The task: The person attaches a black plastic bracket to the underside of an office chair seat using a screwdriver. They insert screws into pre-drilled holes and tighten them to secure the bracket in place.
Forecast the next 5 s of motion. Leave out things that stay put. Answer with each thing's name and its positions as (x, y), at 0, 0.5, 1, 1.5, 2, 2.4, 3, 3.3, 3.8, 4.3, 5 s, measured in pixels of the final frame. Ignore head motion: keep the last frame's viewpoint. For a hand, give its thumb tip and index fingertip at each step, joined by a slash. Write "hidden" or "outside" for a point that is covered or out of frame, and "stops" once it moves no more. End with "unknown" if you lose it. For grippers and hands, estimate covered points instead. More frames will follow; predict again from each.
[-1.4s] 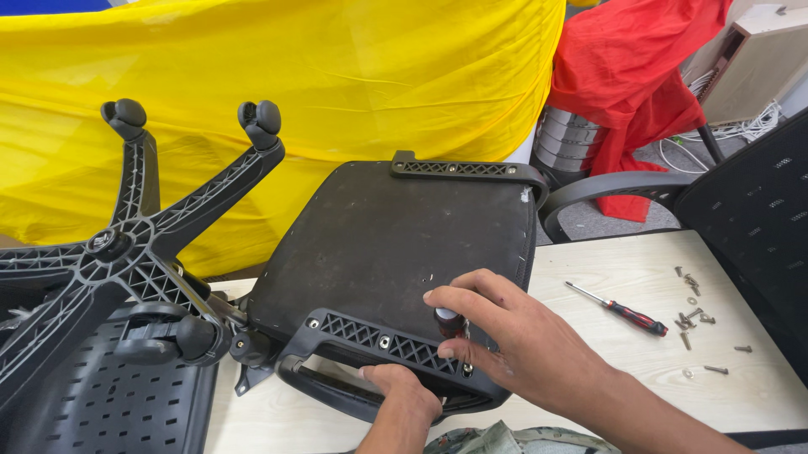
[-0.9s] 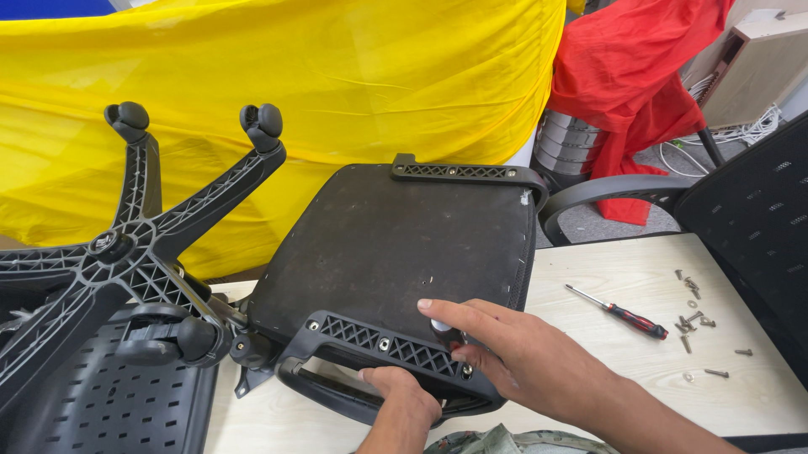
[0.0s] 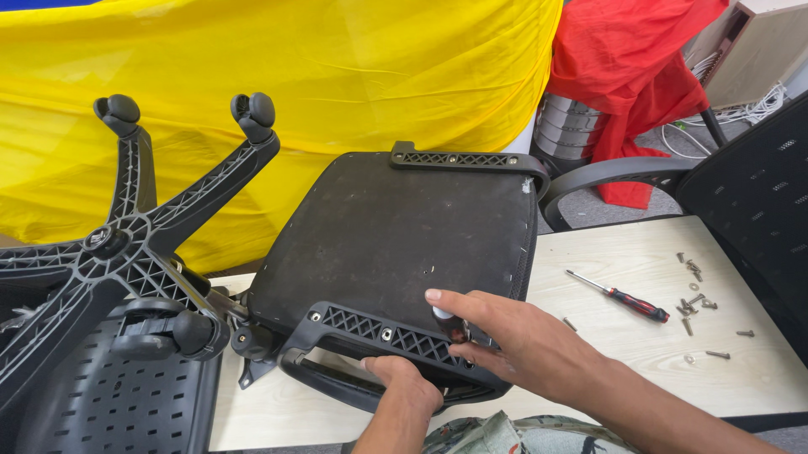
large red and black screwdriver: (451, 325) (453, 326) (456, 332) (445, 313) (457, 297) (447, 293) (444, 277) (450, 265) (431, 274) (427, 272) (436, 279)
left hand: (365, 363)/(413, 347) (365, 363)/(413, 350) (363, 362)/(412, 343) (362, 363)/(411, 345) (362, 358)/(409, 337) (371, 315)/(408, 320) (390, 303)/(411, 318) (381, 299)/(403, 317) (383, 304)/(404, 322) (384, 303)/(406, 317) (383, 304)/(405, 314)
right hand: (454, 357)/(431, 292) (468, 354)/(434, 290) (457, 360)/(438, 298) (456, 345)/(426, 282) (463, 337)/(445, 255) (455, 328)/(430, 249) (456, 306)/(429, 228) (459, 299)/(438, 217) (433, 313)/(415, 232) (431, 311)/(407, 230) (445, 315)/(424, 238)

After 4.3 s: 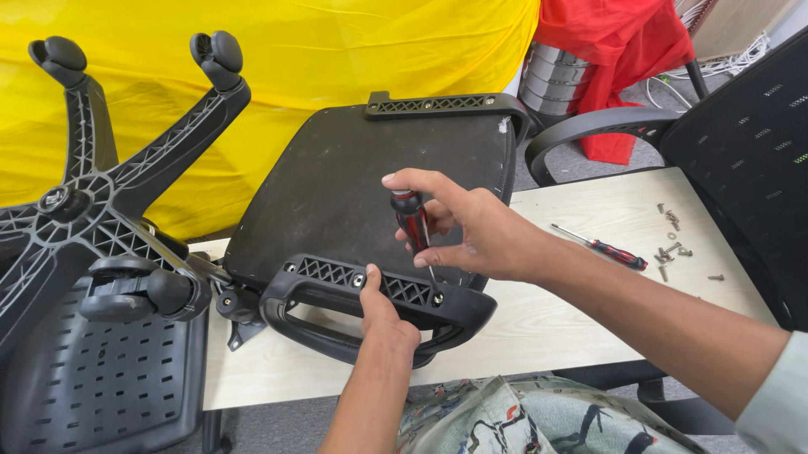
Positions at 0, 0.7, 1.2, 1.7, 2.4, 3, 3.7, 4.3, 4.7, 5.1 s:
large red and black screwdriver: (413, 224) (422, 232) (417, 248) (461, 237) (591, 336) (563, 344) (576, 345) (609, 341) (617, 331) (633, 325)
metal screw: (698, 290) (698, 290) (698, 290) (698, 290) (698, 290) (698, 290) (698, 290) (698, 290) (698, 290) (746, 203)
left hand: (370, 264)/(393, 279) (369, 266)/(392, 276) (372, 267)/(396, 286) (367, 268)/(393, 276) (354, 325)/(393, 301) (357, 330)/(384, 326) (532, 253)/(524, 262) (554, 276)/(540, 288) (569, 271)/(554, 283) (587, 268)/(575, 276)
right hand: (417, 265)/(391, 179) (431, 270)/(409, 187) (421, 284)/(402, 207) (447, 272)/(472, 191) (563, 302)/(564, 308) (531, 317)/(534, 324) (555, 307)/(548, 317) (599, 308)/(589, 312) (608, 302)/(605, 307) (616, 305)/(612, 297)

